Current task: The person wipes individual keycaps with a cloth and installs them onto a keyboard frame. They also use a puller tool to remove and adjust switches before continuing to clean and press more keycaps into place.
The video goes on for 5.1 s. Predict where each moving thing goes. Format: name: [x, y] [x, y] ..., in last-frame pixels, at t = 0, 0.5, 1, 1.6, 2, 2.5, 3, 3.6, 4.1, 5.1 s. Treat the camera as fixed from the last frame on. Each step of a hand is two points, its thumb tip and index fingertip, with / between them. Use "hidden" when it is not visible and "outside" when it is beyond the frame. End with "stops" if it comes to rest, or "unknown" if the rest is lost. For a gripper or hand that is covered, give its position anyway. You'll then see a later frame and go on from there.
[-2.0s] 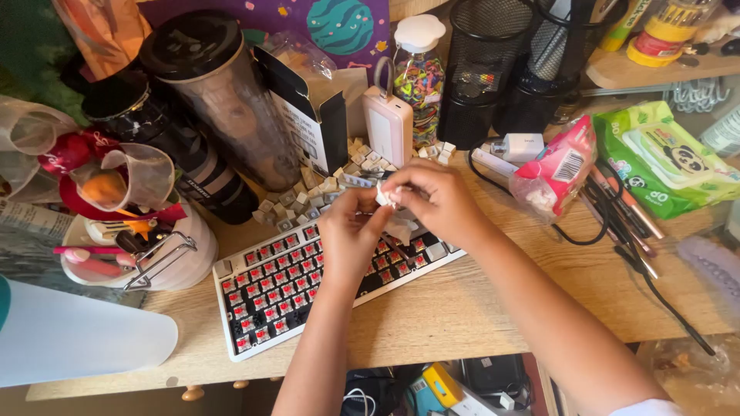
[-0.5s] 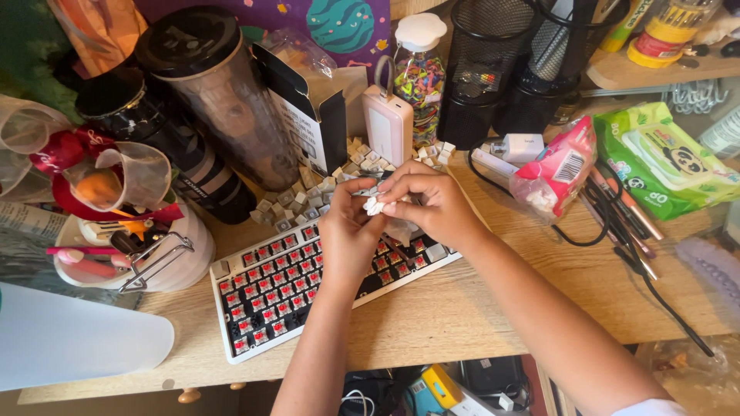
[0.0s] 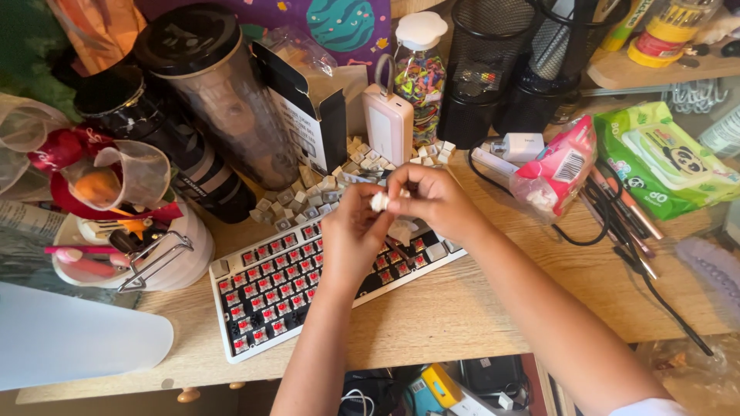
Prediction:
white keycap: [378, 202] [380, 196] [380, 198] [374, 189] [350, 186] [369, 192] [376, 200] [373, 189] [386, 199] [380, 204]
small white cleaning wipe: [393, 196] [394, 190] [394, 192] [394, 178] [392, 177] [390, 186] [396, 201] [397, 186] [404, 189] [398, 195]
left hand: [393, 205]/[381, 189] [389, 206]/[381, 193] [387, 203]/[383, 196] [384, 198]/[375, 190] [354, 191]/[351, 183] [377, 198]/[370, 186] [378, 204]/[378, 200] [383, 197]/[379, 182] [395, 203]/[384, 186] [374, 205]/[377, 196]
right hand: [391, 207]/[397, 199] [395, 194]/[393, 190] [392, 196]/[389, 194] [407, 181]/[406, 175] [398, 182]/[401, 177] [394, 191]/[392, 182] [381, 210]/[381, 204] [398, 187]/[395, 184] [393, 195]/[393, 191] [396, 197]/[397, 196]

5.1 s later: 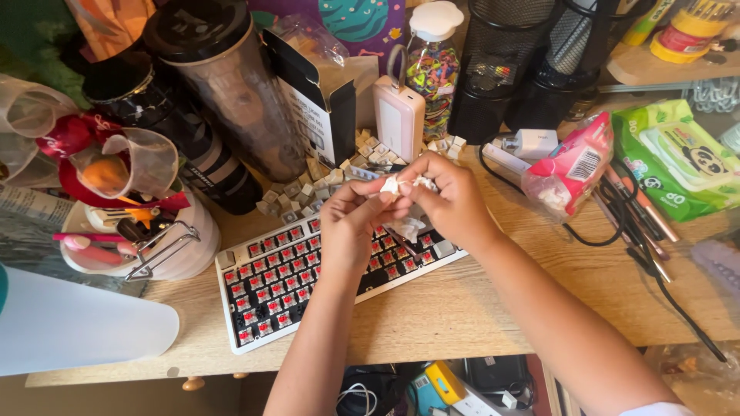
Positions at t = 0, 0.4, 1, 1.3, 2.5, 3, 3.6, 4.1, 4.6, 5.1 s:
white keycap: [387, 193] [386, 179] [381, 182] [377, 178] [379, 179] [389, 182] [403, 186] [407, 187] [408, 187] [385, 182]
small white cleaning wipe: [405, 185] [410, 171] [404, 190] [400, 185] [396, 184] [402, 186] [415, 181] [415, 174] [413, 175] [412, 169]
left hand: [381, 194]/[384, 185] [379, 185]/[383, 174] [377, 176]/[392, 189] [374, 175]/[388, 189] [369, 177]/[379, 180] [386, 185]/[389, 183] [400, 188]/[395, 183] [403, 189]/[398, 185] [401, 188]/[401, 179] [392, 185]/[385, 174]
right hand: [403, 187]/[404, 185] [403, 176]/[403, 171] [402, 190]/[395, 182] [401, 187]/[395, 176] [397, 191]/[390, 178] [407, 191]/[397, 175] [405, 192]/[399, 187] [413, 181]/[408, 186] [414, 179]/[413, 186] [413, 166]/[409, 166]

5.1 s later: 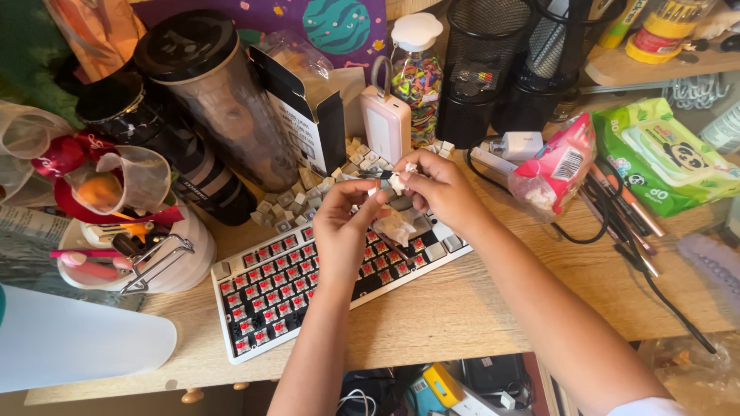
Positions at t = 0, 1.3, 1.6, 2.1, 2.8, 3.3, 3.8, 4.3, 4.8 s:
larger crumpled tissue: [395, 228] [395, 228] [395, 228] [395, 228] [331, 202] [312, 205] [311, 206] [317, 204] [310, 204]
thin pink-handled brush: [394, 248] [394, 248] [394, 248] [394, 248] [394, 248] [398, 231] [401, 214] [405, 196] [409, 195]
left hand: [381, 196]/[375, 185] [396, 209]/[378, 193] [395, 208]/[377, 192] [364, 196]/[343, 172] [337, 201]/[328, 194] [359, 224]/[358, 213] [347, 213]/[341, 214] [373, 204]/[367, 192] [365, 208]/[359, 210]
right hand: [402, 176]/[398, 175] [405, 176]/[399, 166] [402, 179]/[396, 169] [403, 180]/[402, 165] [376, 237]/[360, 205] [386, 243]/[382, 229] [386, 244]/[386, 233] [405, 197]/[405, 192] [400, 211]/[398, 205]

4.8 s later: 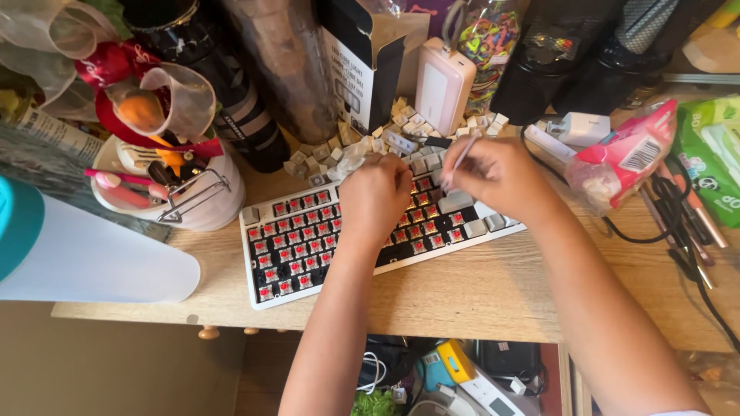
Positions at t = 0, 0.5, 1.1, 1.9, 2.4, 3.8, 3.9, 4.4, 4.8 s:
thin pink-handled brush: [459, 163] [442, 174] [440, 184] [459, 176] [465, 148] [473, 154] [465, 159] [454, 159] [456, 150]
left hand: [407, 172]/[401, 172] [413, 178]/[417, 167] [408, 176]/[413, 165] [412, 180]/[415, 172] [407, 174]/[408, 166] stops
right hand: [446, 179]/[445, 173] [436, 195]/[436, 186] [435, 209]/[431, 204] [448, 191]/[447, 188] [449, 160]/[452, 156] [440, 170]/[441, 165] [438, 174]/[438, 169] [436, 167]/[442, 163] [438, 163]/[442, 159]

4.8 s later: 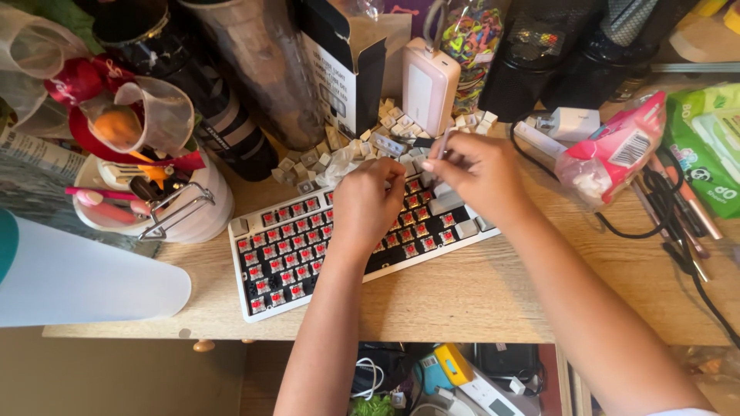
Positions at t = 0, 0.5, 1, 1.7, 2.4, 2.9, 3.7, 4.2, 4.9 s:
larger crumpled tissue: [341, 164] [347, 161] [342, 165] [328, 176] [335, 173] [328, 172] [330, 181] [332, 174] [334, 173]
thin pink-handled brush: [439, 153] [459, 141] [463, 127] [432, 168] [429, 221] stops
black keycap and switch puller: [423, 142] [423, 142] [423, 142] [423, 142] [423, 142] [429, 142] [402, 130] [410, 129] [432, 124]
white mechanical keyboard with red switches: [371, 230] [371, 230] [371, 230] [350, 244] stops
small keyboard switch: hidden hidden hidden hidden hidden hidden [426, 148] [420, 153] [425, 165]
left hand: [399, 177]/[398, 171] [401, 181]/[405, 174] [411, 185]/[409, 182] [386, 209]/[383, 191] [388, 188]/[391, 178] [384, 187]/[386, 181] [415, 150]/[411, 161] [416, 153]/[406, 153] [432, 178]/[422, 149]
right hand: [427, 164]/[431, 159] [430, 170]/[428, 163] [442, 145]/[439, 137] [431, 149]/[426, 150] [441, 172]/[439, 142] [433, 157]/[449, 160] [421, 162]/[417, 142] [427, 162]/[422, 143] [429, 152]/[433, 148]

